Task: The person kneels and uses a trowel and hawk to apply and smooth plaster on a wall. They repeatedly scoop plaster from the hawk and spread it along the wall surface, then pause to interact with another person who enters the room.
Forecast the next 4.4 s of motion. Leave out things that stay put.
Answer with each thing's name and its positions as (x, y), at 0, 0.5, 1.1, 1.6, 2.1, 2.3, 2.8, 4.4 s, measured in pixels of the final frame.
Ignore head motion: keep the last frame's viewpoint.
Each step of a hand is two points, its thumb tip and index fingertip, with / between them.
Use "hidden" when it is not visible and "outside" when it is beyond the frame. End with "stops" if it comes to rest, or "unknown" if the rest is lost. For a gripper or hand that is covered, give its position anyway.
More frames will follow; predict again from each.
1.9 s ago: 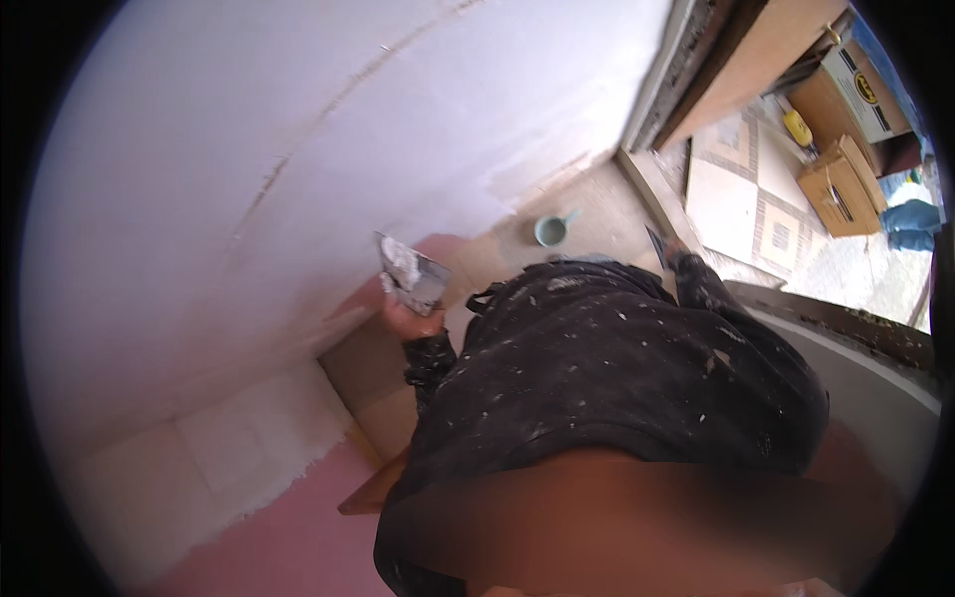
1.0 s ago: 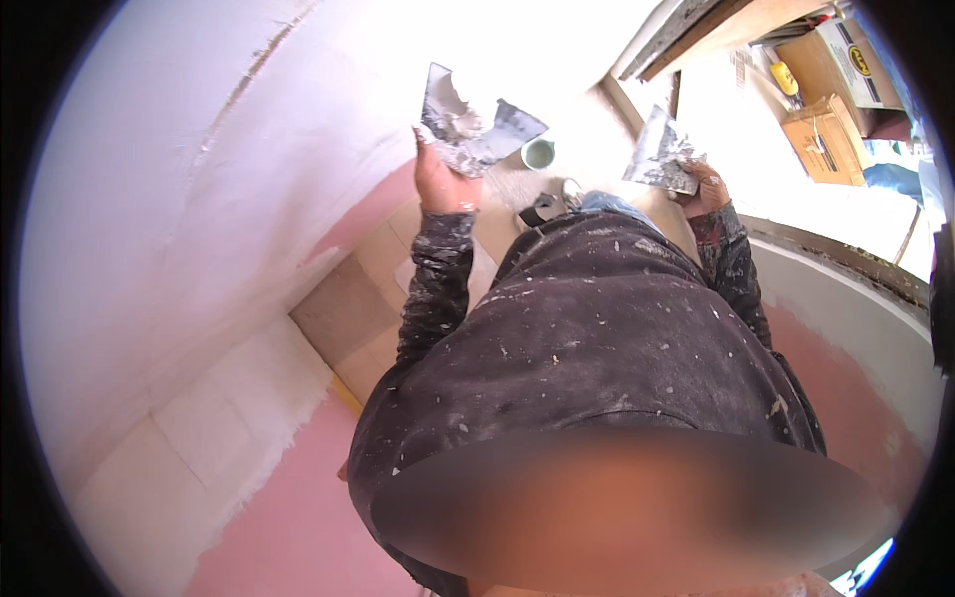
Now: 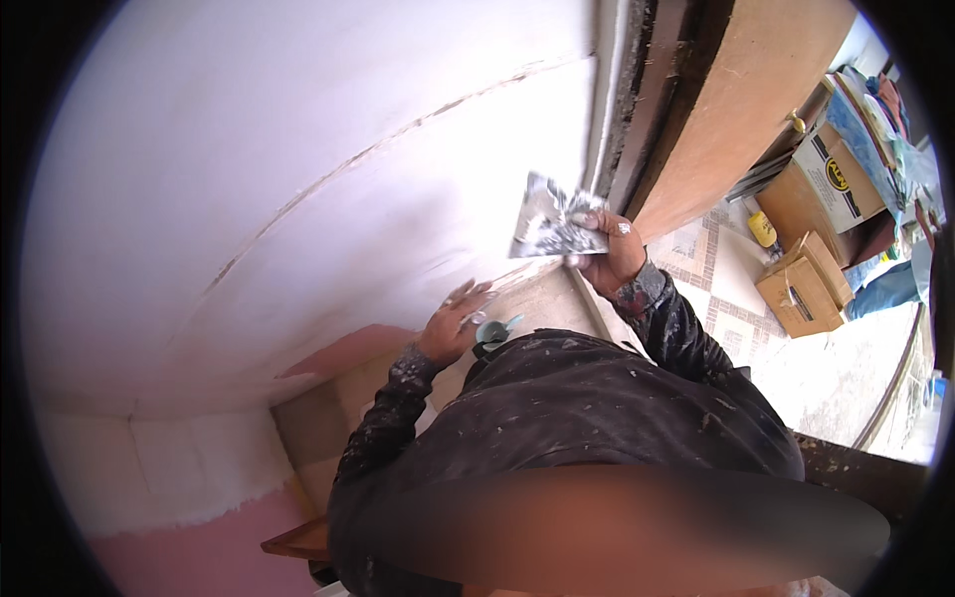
light metal scraper blade with plaster (hawk): (428, 281) (475, 231) (423, 215) (425, 254) (428, 289) (416, 276) (426, 274) (450, 274)
dark metal scraper blade (trowel): (555, 221) (505, 245) (516, 233) (510, 225) (466, 246) (485, 238) (457, 254) (502, 264)
left hand: (477, 310)/(481, 279) (457, 223)/(490, 215) (418, 228)/(424, 201) (448, 303)/(449, 277) (385, 286)/(408, 259) (374, 284)/(390, 259) (394, 268)/(396, 253) (457, 308)/(457, 273)
right hand: (586, 218)/(569, 216) (536, 266)/(501, 238) (541, 228)/(524, 219) (535, 222)/(513, 210) (499, 245)/(454, 243) (514, 252)/(490, 232) (481, 264)/(448, 251) (498, 238)/(479, 247)

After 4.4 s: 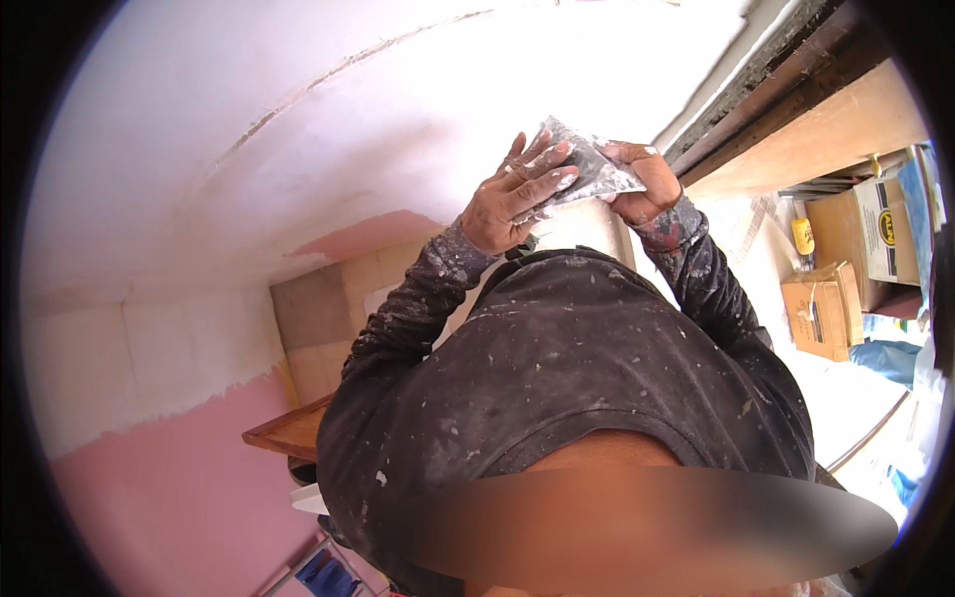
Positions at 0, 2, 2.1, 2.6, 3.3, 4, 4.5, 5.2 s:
light metal scraper blade with plaster (hawk): (561, 167) (621, 126) (633, 115) (533, 126) (506, 144) (504, 151) (496, 148) (491, 150)
dark metal scraper blade (trowel): (603, 173) (732, 168) (727, 159) (711, 66) (693, 28) (693, 25) (695, 27) (703, 12)
left hand: (554, 208)/(574, 168) (596, 97)/(621, 100) (616, 84)/(637, 92) (511, 103)/(535, 98) (481, 128)/(504, 121) (481, 133)/(506, 129) (479, 131)/(500, 127) (470, 135)/(494, 127)
right hand: (607, 145)/(581, 147) (756, 202)/(722, 148) (756, 210)/(720, 146) (722, 94)/(719, 54) (712, 58)/(709, 21) (716, 53)/(712, 21) (711, 51)/(713, 21) (734, 37)/(720, 16)

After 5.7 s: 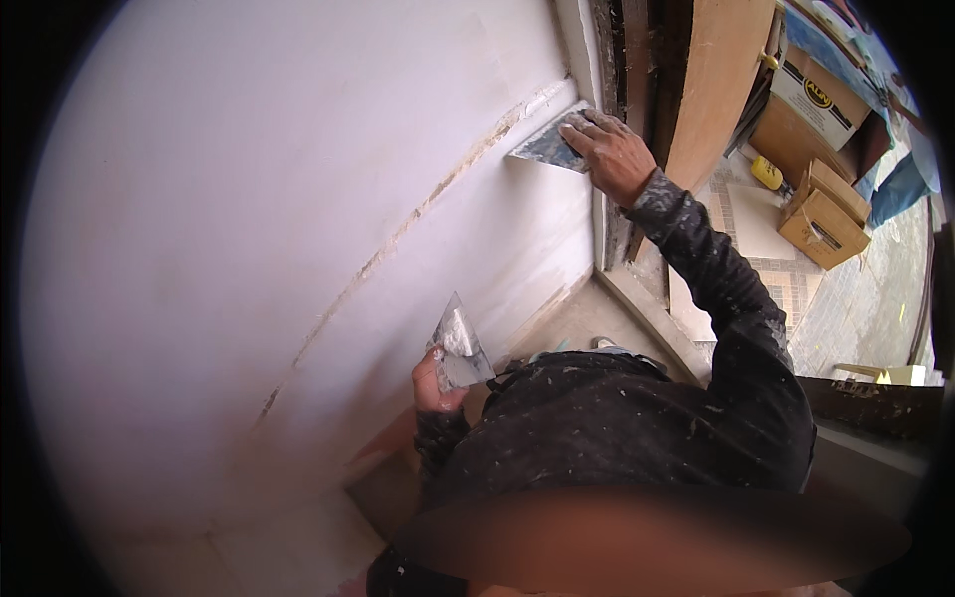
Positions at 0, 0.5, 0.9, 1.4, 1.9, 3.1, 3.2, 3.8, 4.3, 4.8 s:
light metal scraper blade with plaster (hawk): (460, 349) (465, 346) (463, 345) (461, 348) (465, 340) (440, 333) (435, 343) (443, 351) (446, 352) (445, 359)
dark metal scraper blade (trowel): (555, 142) (544, 125) (549, 127) (547, 145) (524, 165) (560, 297) (558, 233) (564, 152) (546, 139) (543, 127)
left hand: (436, 343)/(453, 327) (440, 344)/(457, 327) (438, 343)/(454, 326) (436, 341)/(452, 324) (439, 337)/(456, 321) (413, 331)/(427, 306) (407, 339)/(422, 313) (409, 348)/(420, 324) (415, 351)/(425, 322) (416, 357)/(429, 331)
right hand: (593, 149)/(564, 119) (583, 133)/(550, 110) (587, 132)/(555, 110) (564, 168)/(553, 135) (554, 170)/(521, 144) (573, 281)/(543, 280) (582, 226)/(543, 218) (587, 165)/(557, 141) (584, 139)/(535, 125) (584, 132)/(534, 117)

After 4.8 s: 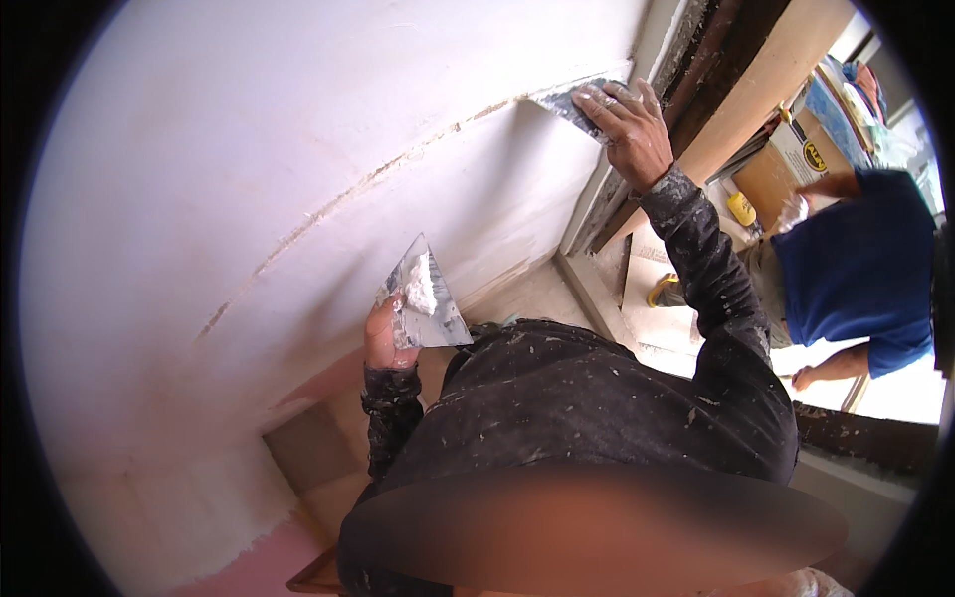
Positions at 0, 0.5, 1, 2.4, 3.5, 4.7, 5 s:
light metal scraper blade with plaster (hawk): (424, 301) (432, 305) (426, 315) (440, 314) (444, 345) (448, 396) (450, 419)
dark metal scraper blade (trowel): (582, 103) (560, 102) (550, 105) (447, 259) (429, 266) (418, 325) (424, 333)
left hand: (396, 293)/(412, 270) (407, 302)/(421, 279) (402, 312)/(414, 290) (425, 334)/(427, 319) (443, 365)/(431, 356) (450, 425)/(431, 411) (456, 447)/(436, 433)
right hand: (617, 120)/(578, 91) (588, 114)/(552, 86) (555, 134)/(550, 91) (456, 259)/(429, 258) (431, 256)/(424, 265) (413, 306)/(409, 316) (417, 316)/(414, 325)

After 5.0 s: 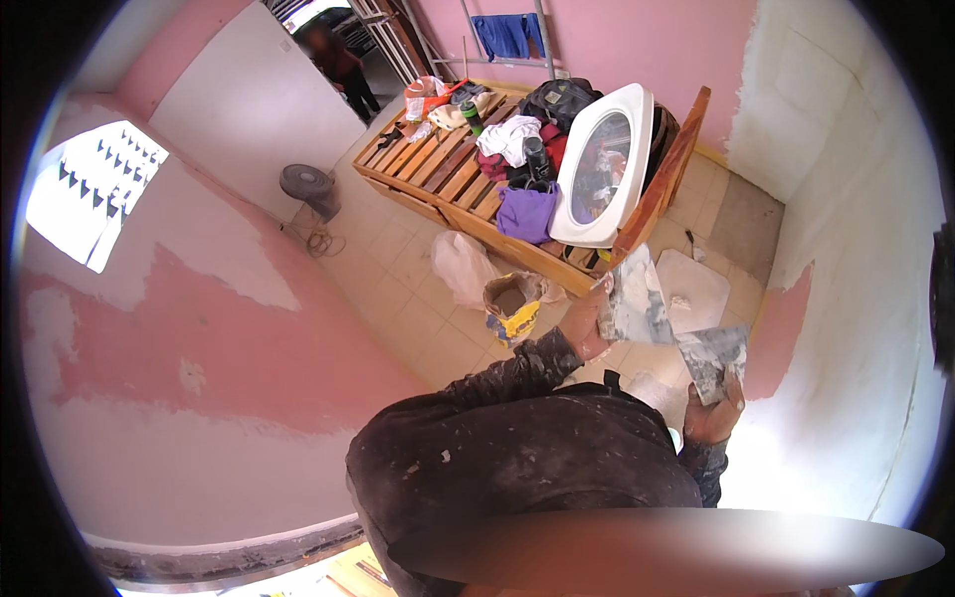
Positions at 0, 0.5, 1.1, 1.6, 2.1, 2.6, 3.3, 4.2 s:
light metal scraper blade with plaster (hawk): (634, 300) (654, 275) (681, 303) (645, 220) (565, 137) (492, 177) (494, 163) (552, 204)
dark metal scraper blade (trowel): (713, 361) (724, 359) (781, 328) (743, 333) (676, 262) (604, 203) (561, 197) (585, 202)
left hand: (609, 276)/(635, 274) (624, 256)/(649, 251) (661, 274)/(685, 276) (593, 194)/(632, 183) (507, 138)/(547, 115) (448, 179)/(470, 157) (504, 202)/(491, 165) (556, 246)/(552, 198)
right hand: (731, 373)/(727, 361) (741, 377)/(739, 361) (773, 370)/(790, 329) (758, 350)/(756, 330) (705, 273)/(684, 252) (628, 212)/(611, 206) (595, 192)/(577, 188) (600, 181)/(579, 179)

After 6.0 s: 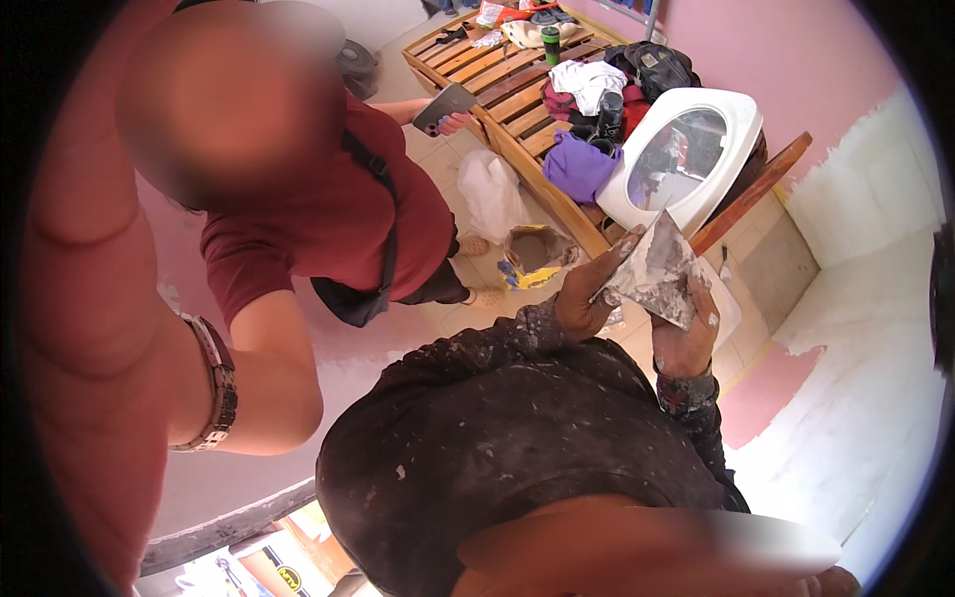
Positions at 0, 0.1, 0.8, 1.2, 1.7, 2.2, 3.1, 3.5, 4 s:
dark metal scraper blade (trowel): (668, 287) (669, 285) (674, 281) (674, 283) (685, 259) (686, 267) stops

